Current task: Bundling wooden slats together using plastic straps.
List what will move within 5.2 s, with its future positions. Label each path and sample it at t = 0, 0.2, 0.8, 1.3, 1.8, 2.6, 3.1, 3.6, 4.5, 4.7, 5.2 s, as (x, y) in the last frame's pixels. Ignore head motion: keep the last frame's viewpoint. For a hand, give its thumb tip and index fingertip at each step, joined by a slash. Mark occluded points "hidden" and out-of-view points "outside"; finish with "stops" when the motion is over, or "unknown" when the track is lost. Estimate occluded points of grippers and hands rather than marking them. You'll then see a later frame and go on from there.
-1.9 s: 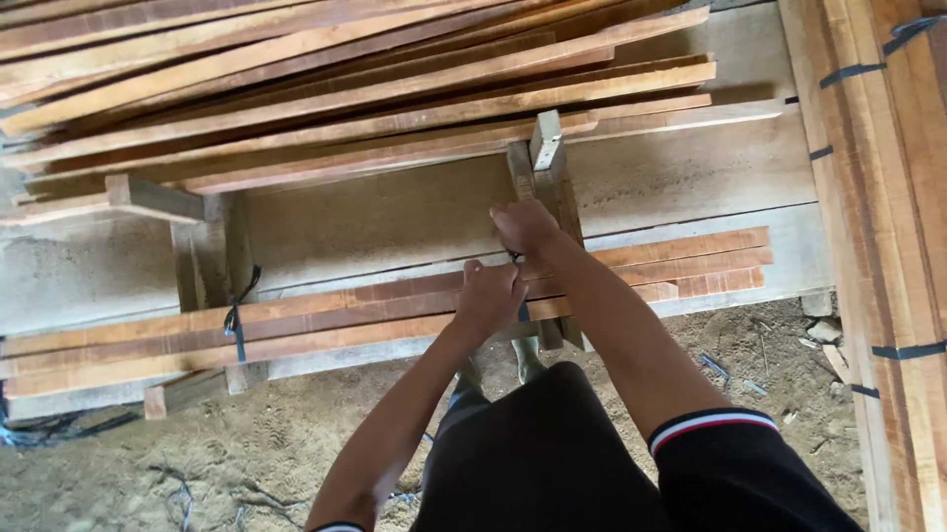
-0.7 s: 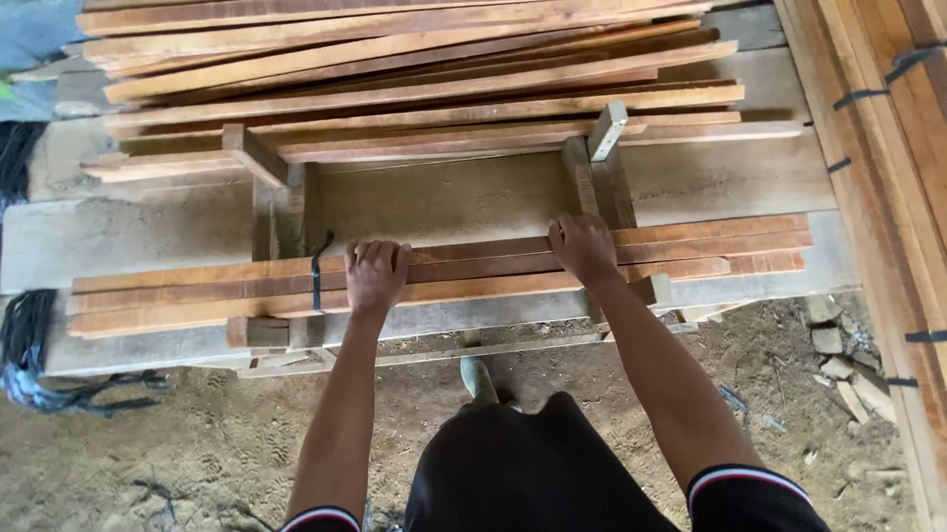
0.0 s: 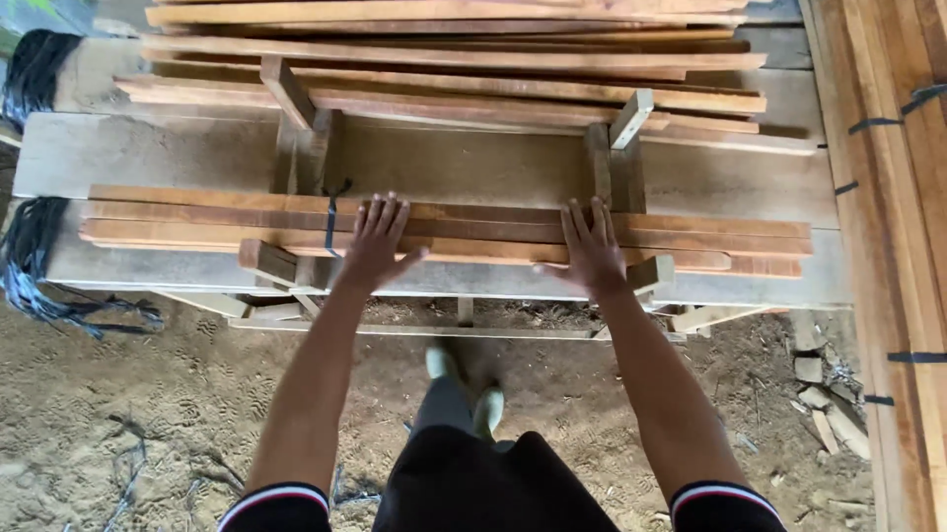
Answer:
strapped bundle of wooden slats: (451, 233) (450, 231) (455, 242) (456, 225) (466, 213) (463, 214) (461, 213) (468, 211) (453, 216) (465, 212) (453, 215)
left hand: (422, 255)/(408, 204) (396, 270)/(403, 204) (384, 265)/(407, 211) (392, 249)/(400, 196) (386, 241)/(385, 177) (442, 236)/(429, 194) (440, 235)/(431, 194) (446, 238)/(436, 189) (508, 247)/(515, 199) (510, 243)/(515, 199) (516, 244)/(521, 198)
right hand: (542, 270)/(563, 208) (551, 274)/(564, 209) (566, 277)/(557, 215) (583, 268)/(574, 211) (576, 245)/(593, 183) (547, 240)/(555, 199) (536, 239)/(543, 191) (503, 234)/(528, 192) (524, 246)/(535, 204) (576, 240)/(571, 194) (678, 245)/(692, 203)

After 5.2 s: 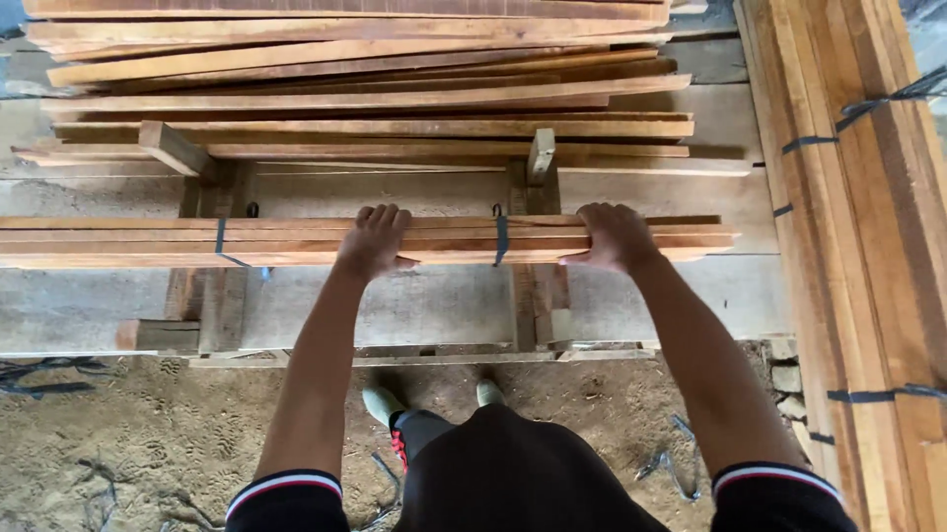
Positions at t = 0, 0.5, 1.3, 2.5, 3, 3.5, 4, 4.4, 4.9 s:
strapped bundle of wooden slats: (340, 241) (345, 248) (352, 255) (355, 247) (340, 247) (366, 250) (368, 244) (365, 239) (362, 239)
left hand: (408, 266)/(405, 222) (533, 272)/(520, 219) (537, 265)/(530, 225) (543, 265)/(537, 221) (507, 256)/(512, 213) (373, 271)/(362, 226) (377, 273)/(366, 225) (347, 261)/(344, 212) (326, 263)/(306, 216)
right hand: (569, 262)/(581, 218) (563, 262)/(579, 221) (598, 268)/(581, 225) (589, 257)/(602, 220) (591, 259)/(604, 219) (585, 266)/(602, 218) (414, 277)/(423, 227) (399, 267)/(409, 218) (400, 264)/(410, 217)

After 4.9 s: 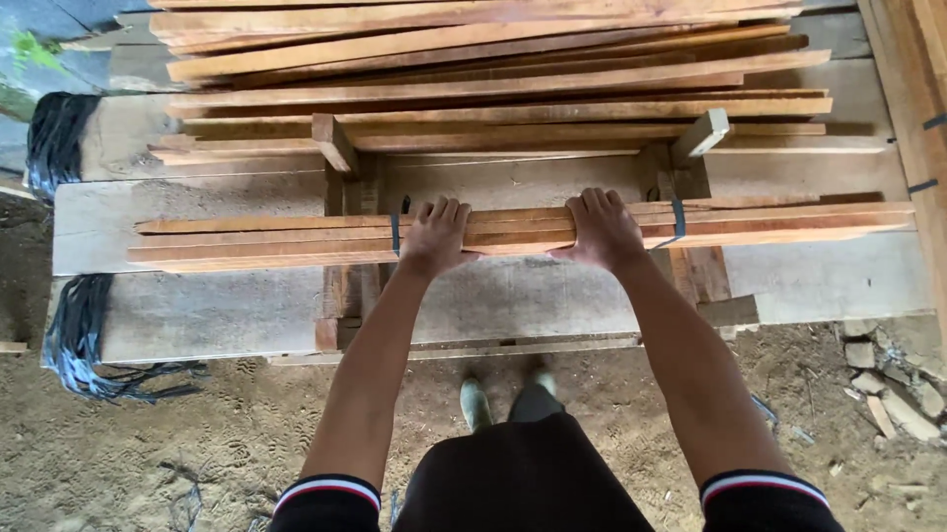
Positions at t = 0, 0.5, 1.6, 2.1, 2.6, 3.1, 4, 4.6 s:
strapped bundle of wooden slats: (518, 231) (520, 236) (527, 248) (480, 245) (462, 249) (462, 248) (477, 245) (482, 238)
left hand: (474, 256)/(464, 209) (473, 258)/(463, 212) (311, 277)/(276, 232) (302, 277)/(264, 226) (293, 272)/(251, 223) (283, 275)/(258, 227) (159, 239)/(188, 230) (179, 234)/(196, 231)
right hand: (556, 255)/(572, 207) (554, 257)/(569, 209) (417, 276)/(436, 227) (353, 271)/(373, 223) (348, 271)/(375, 228) (346, 273)/(367, 228) (265, 273)/(286, 230) (250, 269)/(286, 224)

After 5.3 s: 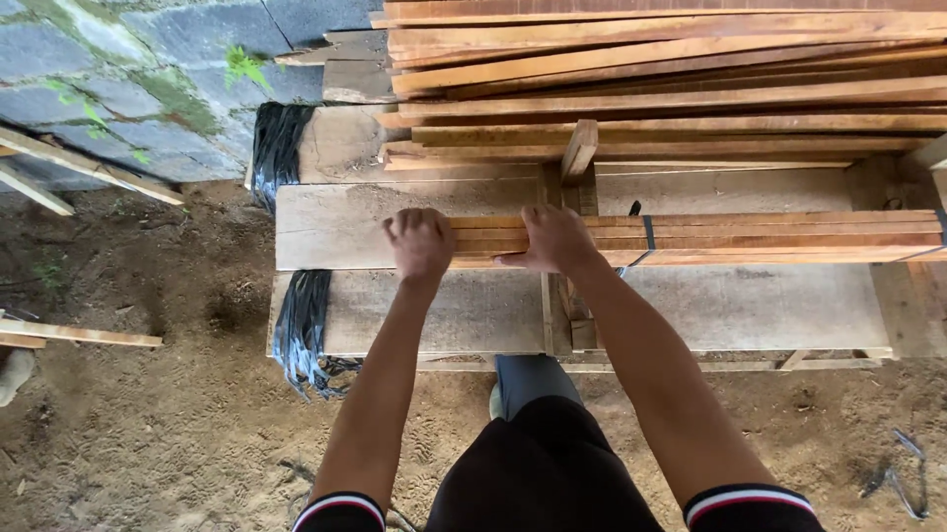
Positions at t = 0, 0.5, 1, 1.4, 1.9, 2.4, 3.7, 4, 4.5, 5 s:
strapped bundle of wooden slats: (767, 238) (766, 242) (792, 238) (804, 243) (797, 239) (783, 235) (771, 247) (771, 244) (766, 219) (762, 223)
left hand: (444, 220)/(439, 222) (483, 225)/(476, 226) (496, 222)/(485, 227) (503, 223)/(493, 230) (641, 223)/(612, 212) (707, 263)/(690, 205) (695, 271)/(663, 229) (701, 269)/(664, 227) (680, 210)/(662, 187) (708, 207)/(687, 181)
right hand: (501, 268)/(532, 222) (502, 267)/(533, 223) (519, 266)/(541, 222) (629, 266)/(633, 218) (814, 264)/(815, 215) (832, 256)/(865, 208) (823, 266)/(854, 226) (827, 264)/(845, 224) (834, 219)/(860, 182) (791, 207)/(816, 180)

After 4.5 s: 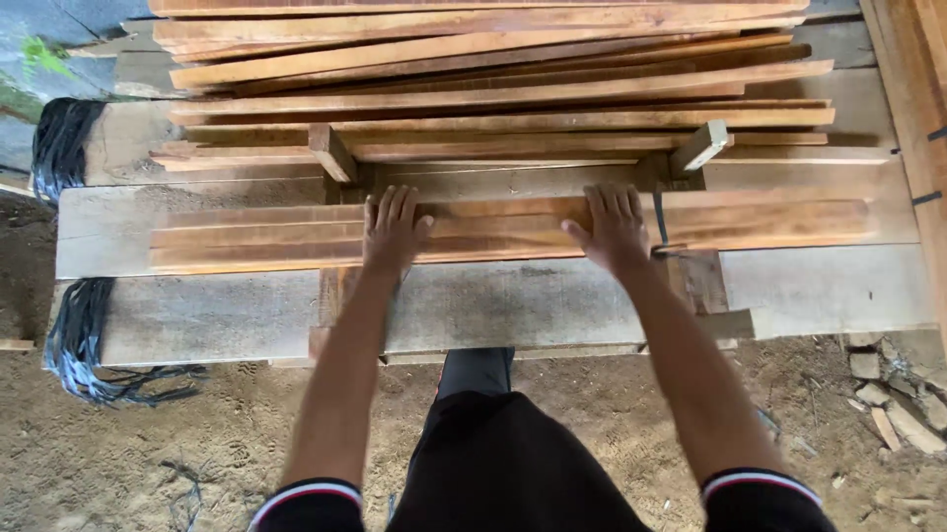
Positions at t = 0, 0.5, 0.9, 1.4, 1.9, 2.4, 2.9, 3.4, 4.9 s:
left hand: (432, 220)/(419, 194) (454, 217)/(439, 189) (488, 238)/(481, 195) (437, 267)/(448, 207) (432, 235)/(450, 206) (430, 254)/(449, 204) (423, 257)/(430, 220) (459, 256)/(442, 194) (438, 248)/(434, 197)
right hand: (568, 230)/(588, 192) (534, 216)/(554, 188) (485, 238)/(500, 196) (594, 254)/(593, 194) (611, 248)/(603, 198) (615, 243)/(601, 198) (624, 270)/(606, 208) (573, 246)/(593, 179) (596, 246)/(597, 199)

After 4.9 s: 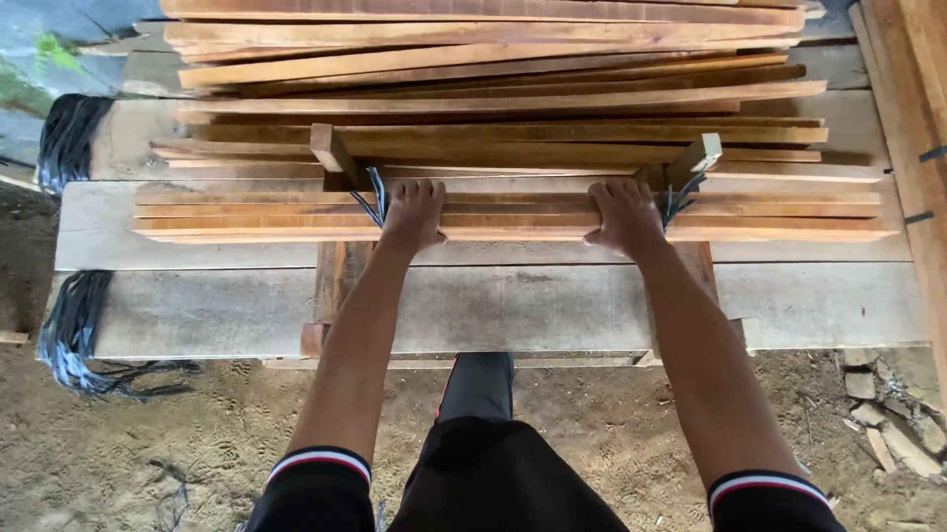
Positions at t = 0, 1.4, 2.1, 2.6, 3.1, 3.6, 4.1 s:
strapped bundle of wooden slats: (512, 214) (508, 246) (514, 234) (512, 225) (517, 231) (505, 231) (499, 241)
left hand: (437, 240)/(434, 188) (448, 247)/(439, 214) (448, 236)/(442, 202) (449, 228)/(442, 195) (449, 237)/(439, 204) (450, 234)/(440, 200) (453, 237)/(448, 212)
right hand: (592, 237)/(593, 191) (568, 259)/(590, 208) (575, 230)/(594, 195) (577, 219)/(590, 189) (577, 226)/(589, 195) (576, 226)/(584, 191) (560, 232)/(584, 221)

